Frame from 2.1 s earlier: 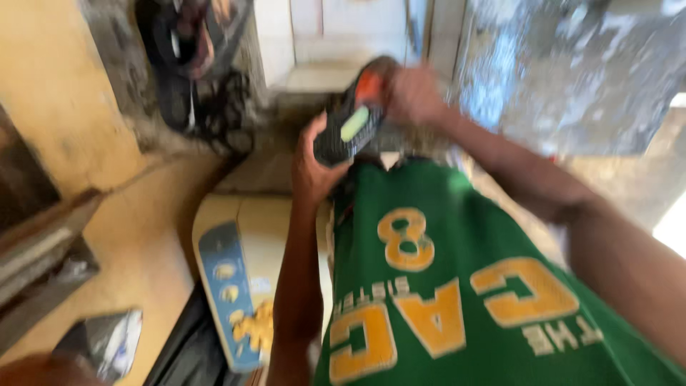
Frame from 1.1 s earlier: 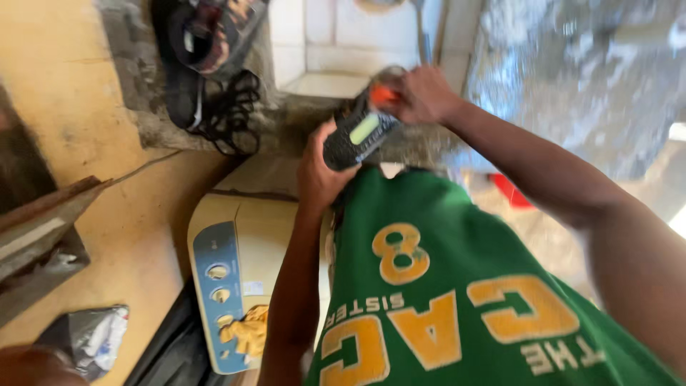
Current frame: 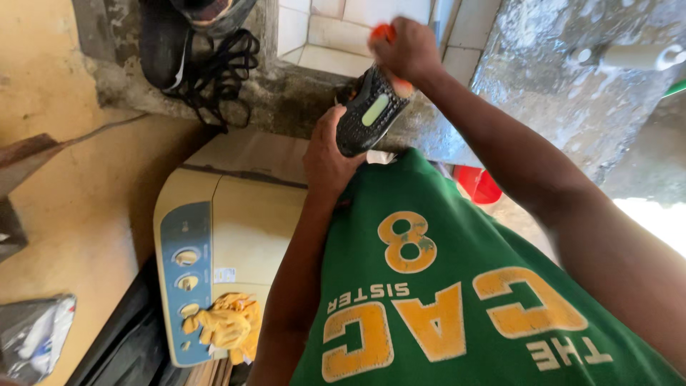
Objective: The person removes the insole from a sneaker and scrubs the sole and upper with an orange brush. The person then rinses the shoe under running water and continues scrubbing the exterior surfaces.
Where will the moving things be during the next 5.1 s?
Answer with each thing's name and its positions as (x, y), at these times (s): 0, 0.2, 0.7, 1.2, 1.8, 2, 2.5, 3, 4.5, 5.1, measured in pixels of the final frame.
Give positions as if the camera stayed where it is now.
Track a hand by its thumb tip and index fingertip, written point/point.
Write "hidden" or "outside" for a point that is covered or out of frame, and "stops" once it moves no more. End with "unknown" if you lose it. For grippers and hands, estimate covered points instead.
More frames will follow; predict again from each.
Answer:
black sneaker with pale green sole patches: (374, 108) (374, 106) (374, 108) (377, 120) (388, 117) (383, 121) (382, 120) (384, 118) (375, 137) (375, 134)
orange scrub brush: (390, 57) (411, 72) (389, 55) (402, 47) (420, 36) (392, 96) (384, 91) (412, 69) (391, 72) (419, 84)
left hand: (365, 148)/(342, 107) (365, 153)/(342, 109) (367, 150)/(343, 111) (369, 172)/(338, 130) (379, 167)/(352, 125) (379, 167)/(355, 126) (378, 167)/(352, 127) (378, 163)/(351, 123) (368, 184)/(344, 148) (367, 183)/(343, 146)
right hand: (365, 42)/(393, 42) (381, 68)/(409, 63) (381, 56)/(404, 55) (360, 34)/(373, 25) (381, 92)/(380, 81) (384, 108)/(386, 93) (388, 100)/(391, 86) (391, 97)/(393, 82) (389, 86)/(390, 71) (399, 105)/(403, 97)

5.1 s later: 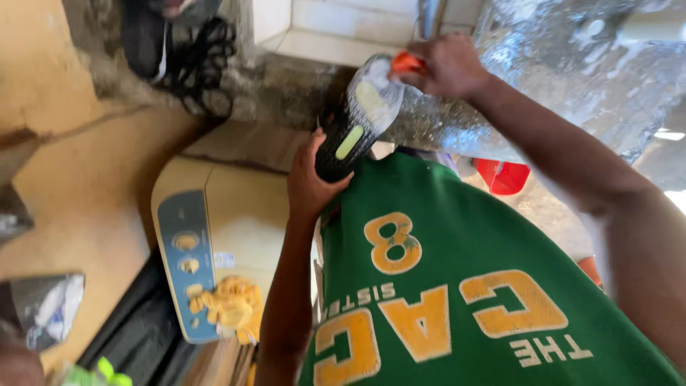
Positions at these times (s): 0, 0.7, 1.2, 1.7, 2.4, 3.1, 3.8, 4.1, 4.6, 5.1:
black sneaker with pale green sole patches: (357, 121) (358, 118) (364, 108) (361, 98) (361, 100) stops
orange scrub brush: (406, 65) (388, 45) hidden hidden outside (388, 67) (401, 75) (398, 86) (371, 71) (396, 89)
left hand: (350, 172)/(322, 134) (351, 170)/(321, 131) (355, 164)/(325, 122) (353, 152)/(321, 107) (353, 152)/(325, 106) (354, 152)/(324, 111) (356, 151)/(326, 109) stops
right hand: (383, 90)/(391, 80) (370, 77)/(381, 64) unknown

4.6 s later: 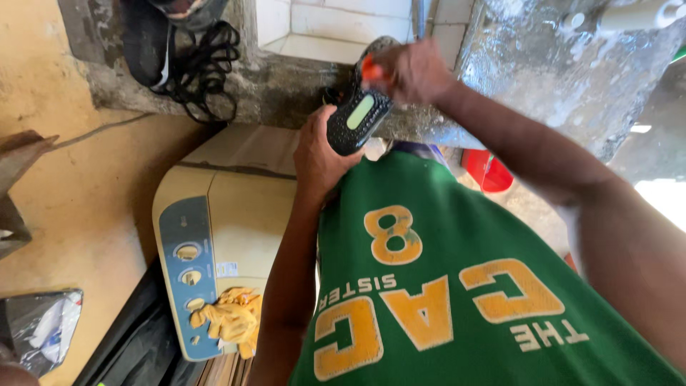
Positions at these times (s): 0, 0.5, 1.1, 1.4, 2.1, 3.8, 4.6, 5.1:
black sneaker with pale green sole patches: (360, 104) (363, 102) (364, 107) (364, 104) (369, 92) (367, 101) stops
orange scrub brush: (372, 72) (396, 88) (363, 34) (377, 56) (369, 119) outside (411, 18) hidden
right hand: (377, 80)/(383, 68) (373, 88)/(376, 74) (361, 59)/(382, 55) (367, 68)/(386, 59) (371, 113)/(374, 100) (342, 3)/outside (389, 45)/(415, 33) outside

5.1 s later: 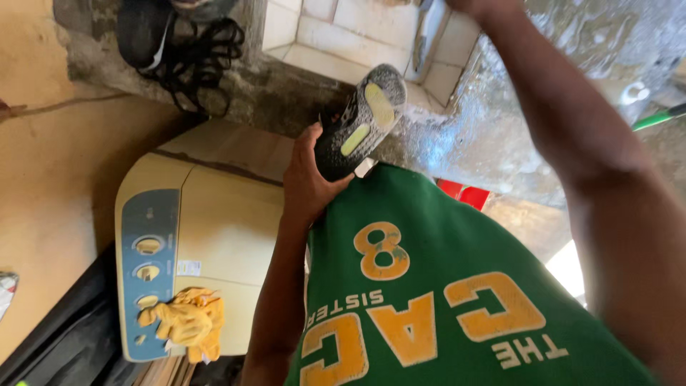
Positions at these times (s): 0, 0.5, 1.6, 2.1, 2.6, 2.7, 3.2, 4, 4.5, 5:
black sneaker with pale green sole patches: (361, 123) (374, 105) (378, 98) (376, 101) (371, 101) (359, 109) (372, 105) (372, 102) (379, 92) (377, 97)
orange scrub brush: hidden hidden (354, 135) (422, 72) (480, 41) (379, 85) (357, 112) (401, 95) (339, 102) (364, 116)
left hand: (351, 173)/(319, 128) (369, 153)/(340, 106) (364, 147)/(343, 99) (362, 149)/(341, 98) (363, 145)/(338, 94) (360, 145)/(334, 96) (368, 148)/(347, 100) (365, 141)/(345, 92) (362, 144)/(348, 100) (366, 147)/(345, 96)
right hand: (412, 18)/(429, 12) (354, 31)/(359, 22) (368, 128)/(364, 117) (410, 85)/(418, 69) (455, 47)/(454, 34) (375, 101)/(371, 95) (351, 117)/(350, 103) (369, 116)/(371, 105) (341, 121)/(349, 100) (354, 125)/(350, 113)

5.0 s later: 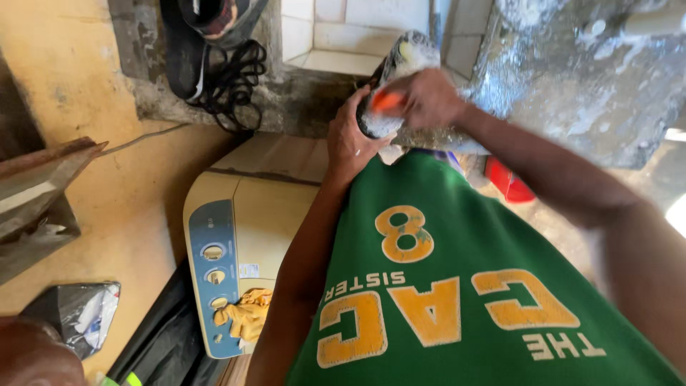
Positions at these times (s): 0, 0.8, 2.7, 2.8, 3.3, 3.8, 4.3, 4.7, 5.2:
black sneaker with pale green sole patches: (397, 80) (392, 92) (398, 77) (397, 76) (401, 70) (395, 95) (393, 94) (402, 71) (402, 85)
orange scrub brush: (387, 102) (401, 59) hidden (360, 37) (380, 111) (388, 57) (368, 99) (367, 123) (400, 122)
left hand: (393, 132)/(365, 85) (392, 132)/(365, 87) (409, 114)/(366, 75) (408, 113)/(364, 77) (405, 119)/(365, 69) (408, 120)/(370, 74) (412, 124)/(369, 81) (417, 133)/(376, 88) (412, 123)/(376, 78)
right hand: (377, 112)/(373, 101) (375, 84)/(386, 72) unknown

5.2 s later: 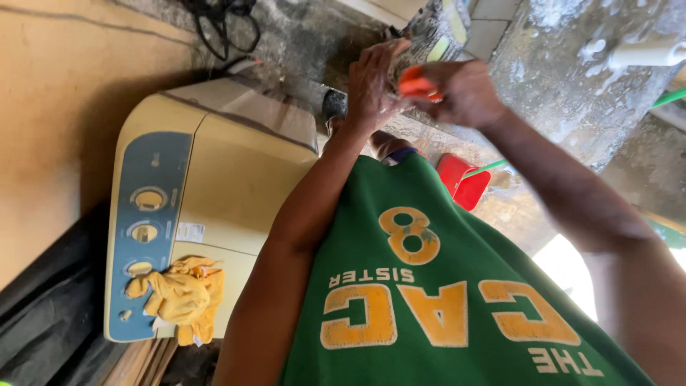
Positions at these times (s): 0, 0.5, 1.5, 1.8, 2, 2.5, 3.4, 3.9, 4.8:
black sneaker with pale green sole patches: (431, 45) (431, 46) (428, 63) (430, 66) (431, 67) (451, 37) (450, 51) (442, 60) (443, 48)
orange scrub brush: (419, 85) (465, 57) (427, 33) (431, 40) (412, 29) (384, 91) (481, 51) (467, 75) (461, 52)
left hand: (425, 92)/(410, 27) (429, 93)/(412, 23) (421, 105)/(417, 40) (421, 104)/(421, 36) (427, 102)/(422, 37) (432, 86)/(426, 31) (423, 93)/(435, 45) (432, 98)/(417, 43) (434, 44)/(426, 38)
right hand: (403, 95)/(407, 71) (427, 69)/(432, 69) (384, 51)/(397, 20) (401, 45)/(413, 21) (392, 50)/(401, 30) (382, 101)/(394, 80) (456, 65)/(458, 52) (443, 84)/(464, 86) (453, 72)/(452, 54)

